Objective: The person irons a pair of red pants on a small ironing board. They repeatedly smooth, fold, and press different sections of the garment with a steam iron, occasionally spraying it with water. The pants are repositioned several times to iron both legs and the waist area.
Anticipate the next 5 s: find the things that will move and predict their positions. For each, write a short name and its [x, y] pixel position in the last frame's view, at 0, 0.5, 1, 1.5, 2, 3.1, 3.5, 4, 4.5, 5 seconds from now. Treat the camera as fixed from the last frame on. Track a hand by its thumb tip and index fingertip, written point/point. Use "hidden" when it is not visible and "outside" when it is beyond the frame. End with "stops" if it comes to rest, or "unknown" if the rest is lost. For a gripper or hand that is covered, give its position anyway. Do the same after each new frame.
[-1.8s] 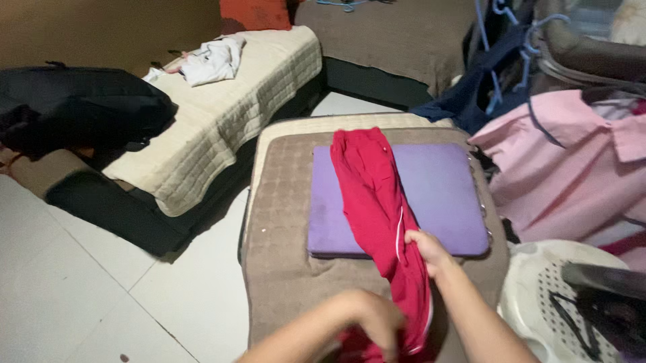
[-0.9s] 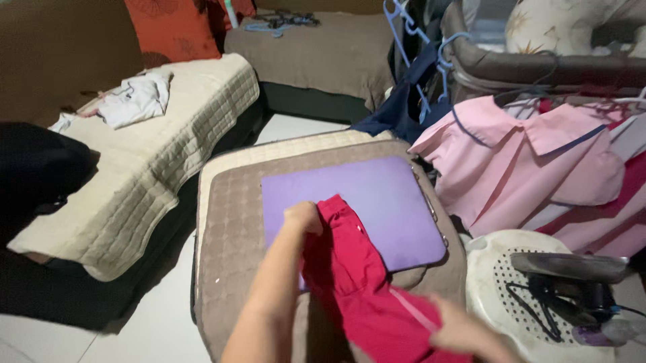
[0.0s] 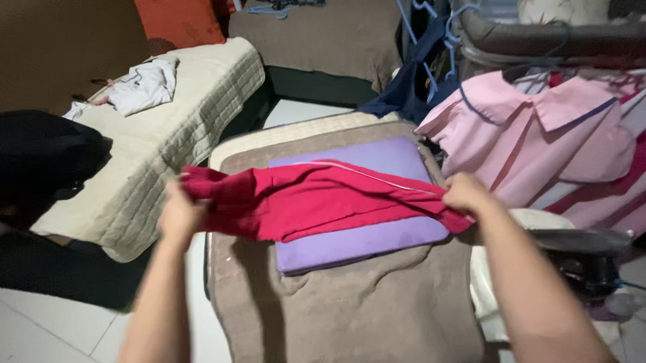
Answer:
red pants with white piping: [323, 197] [315, 222] [301, 224] [301, 241] [303, 238] [320, 229] stops
left hand: [207, 201]/[177, 178] [173, 232]/[151, 216] [149, 239]/[123, 231] [148, 264]/[120, 264] [180, 265]/[177, 263] [323, 239]/[313, 215] stops
right hand: [447, 199]/[444, 192] [443, 191]/[456, 186] [457, 195]/[465, 193] [453, 218]/[456, 219] [424, 204]/[437, 200] [405, 208]/[416, 183] [374, 231]/[376, 212] [364, 231]/[365, 228] [372, 225]/[372, 224] [362, 230]/[365, 228]

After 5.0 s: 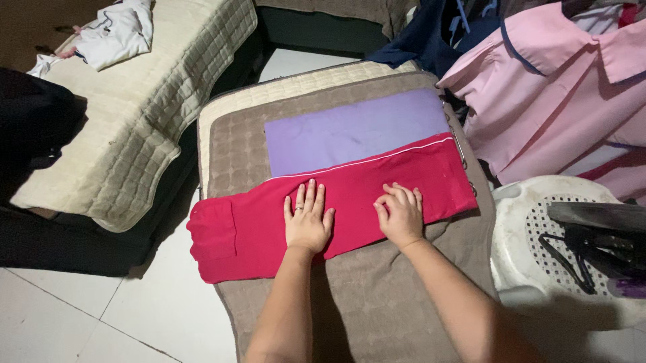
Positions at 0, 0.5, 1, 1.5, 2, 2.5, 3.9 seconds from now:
left hand: [331, 210]/[320, 185] [330, 210]/[319, 185] [331, 212]/[319, 187] [331, 213]/[320, 187] [331, 213]/[320, 186] [331, 213]/[318, 186] [372, 234]/[376, 214]
right hand: [376, 204]/[380, 202] [499, 124]/[504, 131] [361, 211]/[361, 207] [378, 189]/[382, 194] [348, 203]/[345, 192] [435, 177]/[443, 171] [406, 204]/[386, 179]

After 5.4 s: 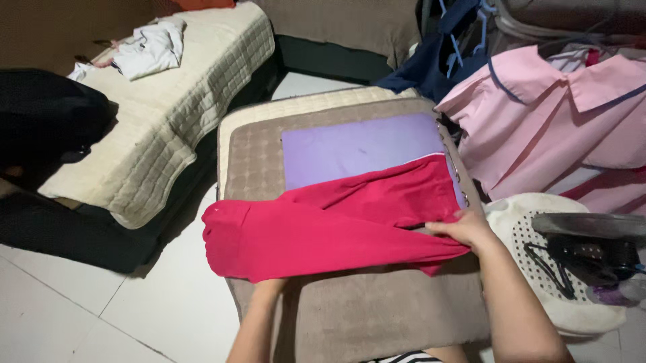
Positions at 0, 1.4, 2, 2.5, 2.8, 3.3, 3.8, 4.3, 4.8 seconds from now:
red pants with white piping: [333, 230] [340, 244] [328, 141] [333, 179] [331, 211] [351, 210] [338, 200] [340, 198] [328, 185]
left hand: [292, 220]/[296, 216] [277, 219]/[281, 202] [220, 181]/[218, 174] [264, 213]/[262, 201] [280, 245]/[273, 236] [346, 221]/[338, 206] [298, 193]/[285, 184] [285, 195]/[288, 199] [277, 177]/[282, 188]
right hand: [430, 227]/[446, 217] [429, 177]/[416, 155] [472, 126]/[476, 112] [375, 264]/[383, 246] [392, 328]/[385, 325] [445, 163]/[468, 144] [446, 175]/[458, 170] [427, 147]/[438, 148] [374, 201]/[367, 192]

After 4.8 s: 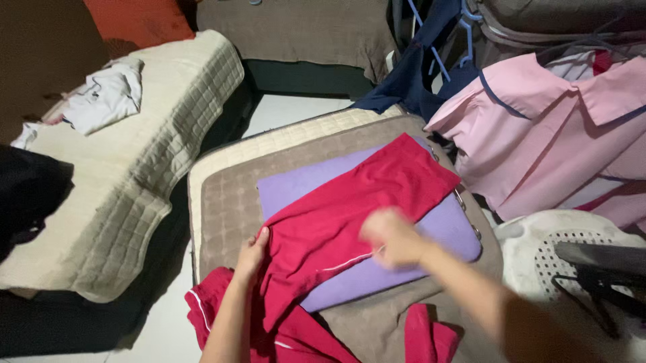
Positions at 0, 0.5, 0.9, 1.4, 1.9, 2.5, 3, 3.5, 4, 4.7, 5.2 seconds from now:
red pants with white piping: [323, 230] [339, 256] [331, 241] [345, 245] [339, 252] stops
small clear spray bottle with purple label: outside outside outside outside outside [496, 274] [441, 332] [490, 349] outside [463, 288] [459, 339]
left hand: [266, 226]/[273, 235] [272, 282]/[280, 285] [268, 275]/[256, 269] [297, 271]/[259, 248] [310, 291]/[283, 256] [304, 284]/[289, 250] [302, 282]/[289, 249] [310, 290]/[262, 267] [303, 291]/[251, 266] [304, 292]/[254, 273] [303, 293]/[254, 275]
right hand: [378, 248]/[368, 238] [399, 276]/[390, 272] [638, 315]/outside outside outside [473, 254]/[485, 217] [417, 290]/[425, 255] [459, 309]/[472, 272] outside [448, 261]/[453, 232] [433, 310]/[435, 274]

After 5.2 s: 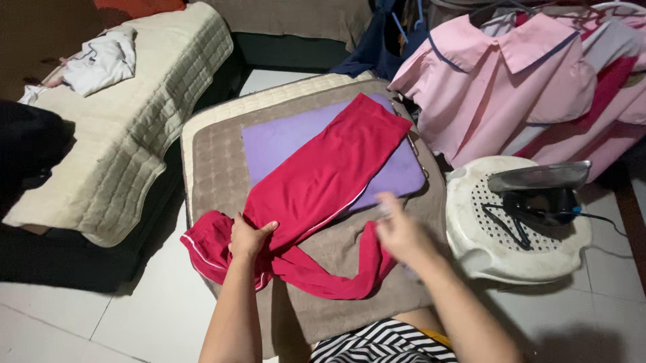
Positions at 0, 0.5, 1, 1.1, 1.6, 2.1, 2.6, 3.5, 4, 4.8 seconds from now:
red pants with white piping: [305, 194] [305, 194] [305, 194] [305, 194] [311, 183] [309, 192] [283, 192] [283, 199] [284, 192] [276, 204]
black steam iron: [540, 192] [540, 192] [540, 192] [540, 192] [540, 192] [474, 156] [302, 195] [347, 145] [365, 135] [381, 145]
small clear spray bottle with purple label: [400, 242] [623, 264] [581, 240] [576, 245] [570, 245] stops
left hand: [278, 225]/[235, 213] [272, 221]/[234, 209] [276, 220]/[237, 206] [276, 222]/[237, 207] [275, 220]/[244, 204] [255, 204]/[253, 212] [243, 203]/[245, 207] [231, 203]/[232, 208] [219, 203]/[219, 211] [199, 216]/[201, 224]
right hand: [380, 221]/[382, 193] outside [573, 229]/[606, 230] [571, 231]/[603, 232] [526, 232]/[562, 230] [475, 158]/[494, 158] [291, 204]/[298, 183] [330, 134]/[350, 122] [355, 130]/[371, 118] [366, 134]/[388, 122]

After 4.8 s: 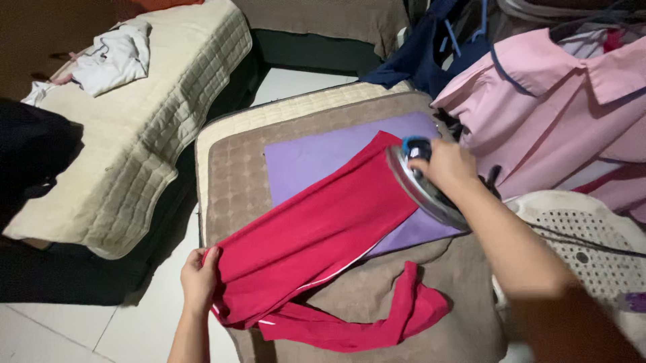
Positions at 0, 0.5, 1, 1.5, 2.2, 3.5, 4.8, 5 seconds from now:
red pants with white piping: [303, 242] [303, 234] [305, 223] [302, 227] [332, 221] [319, 199] [288, 203] [288, 206]
black steam iron: [429, 184] [395, 175] [423, 115] [403, 152] [454, 214] [484, 229] [399, 161] [386, 183]
left hand: [215, 248]/[217, 255] [223, 250]/[221, 259] [223, 243]/[219, 252] [217, 252]/[217, 261] [356, 135]/[344, 127] [289, 179]/[277, 177] [296, 266]/[292, 249] [297, 279]/[298, 260]
right hand: [408, 165]/[433, 153] [373, 164]/[395, 149] [404, 96]/[433, 83] [382, 136]/[405, 121] [440, 203]/[461, 189] [475, 224]/[509, 217] [377, 150]/[400, 135] [373, 180]/[383, 159]

